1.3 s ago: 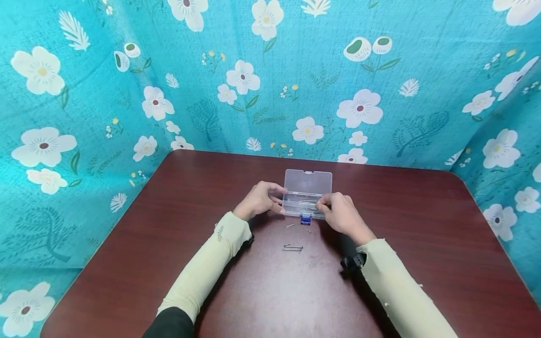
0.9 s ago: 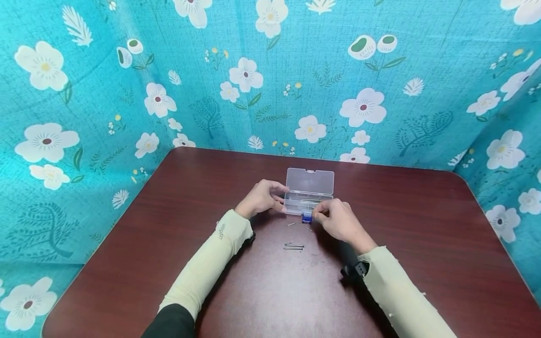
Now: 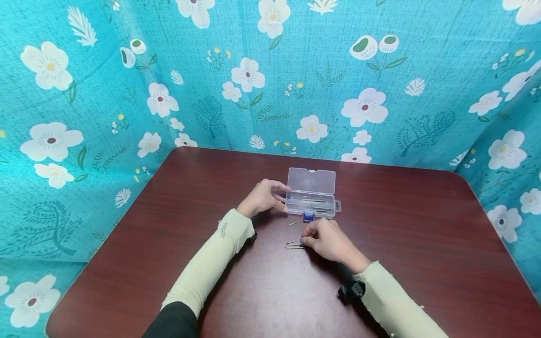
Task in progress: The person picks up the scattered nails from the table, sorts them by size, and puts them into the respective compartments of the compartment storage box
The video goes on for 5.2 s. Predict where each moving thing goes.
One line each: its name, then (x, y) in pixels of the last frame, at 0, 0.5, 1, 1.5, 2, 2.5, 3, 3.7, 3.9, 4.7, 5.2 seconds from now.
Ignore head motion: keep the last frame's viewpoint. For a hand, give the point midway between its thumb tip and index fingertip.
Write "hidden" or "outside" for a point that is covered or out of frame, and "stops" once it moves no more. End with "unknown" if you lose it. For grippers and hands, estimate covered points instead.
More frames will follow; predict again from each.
long metal nail: (294, 248) (294, 248) (295, 247) (296, 244) (300, 233) (311, 215) (319, 206) (318, 207) (318, 208) hidden hidden
right hand: (307, 240) (307, 248) (308, 248) (309, 242) (312, 232) (325, 215) (333, 206) (331, 205) (329, 206) (327, 207) (317, 224)

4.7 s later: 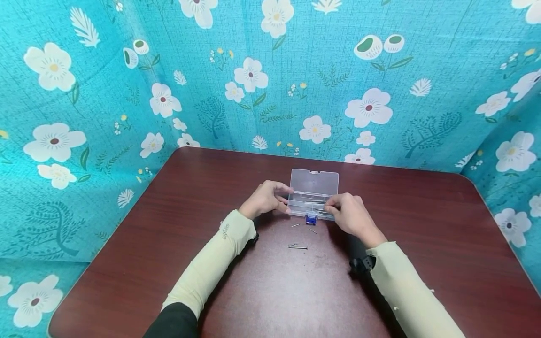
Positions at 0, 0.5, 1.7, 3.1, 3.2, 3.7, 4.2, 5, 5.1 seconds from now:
long metal nail: (298, 248) (298, 248) (298, 248) (314, 215) (315, 213) (321, 207) (322, 208) stops
right hand: (330, 209) (320, 226) (308, 252) (327, 216) (329, 213) (333, 204) stops

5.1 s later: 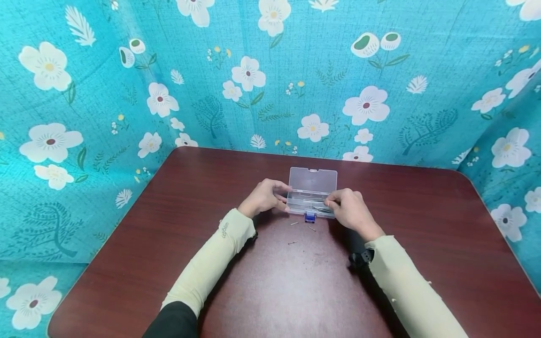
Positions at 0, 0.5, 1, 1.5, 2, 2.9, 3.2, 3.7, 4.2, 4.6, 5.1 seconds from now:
short thin nail: (314, 230) (314, 230) (314, 230) (313, 229) (309, 205) hidden hidden hidden hidden hidden hidden
right hand: (331, 204) (325, 218) (320, 232) (320, 229) (314, 205) (309, 205) (305, 205) (305, 206) (301, 224) (300, 237) (299, 245)

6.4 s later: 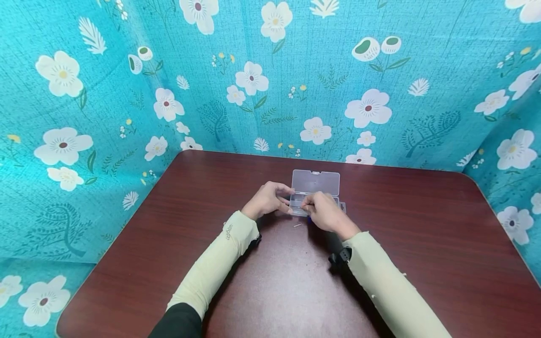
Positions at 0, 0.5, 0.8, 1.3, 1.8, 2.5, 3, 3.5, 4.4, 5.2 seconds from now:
short silver nail: (297, 225) (297, 225) (297, 225) (297, 225) (297, 225) (297, 225) (297, 221) (297, 216) (299, 201) hidden
right hand: (310, 209) (308, 205) (306, 205) (307, 206) (305, 211) (304, 229) (305, 229) (308, 221) (306, 201) (306, 203)

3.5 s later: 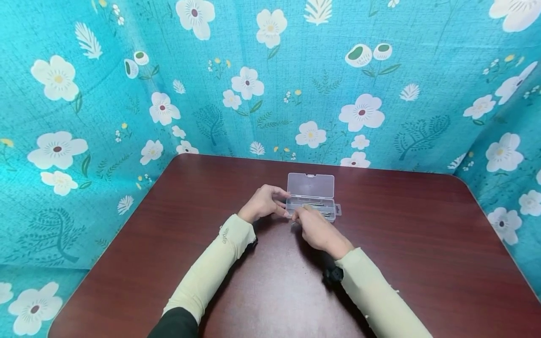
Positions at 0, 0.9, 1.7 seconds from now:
short silver nail: (292, 219) (295, 203) hidden
right hand: (304, 223) (302, 203) (302, 205)

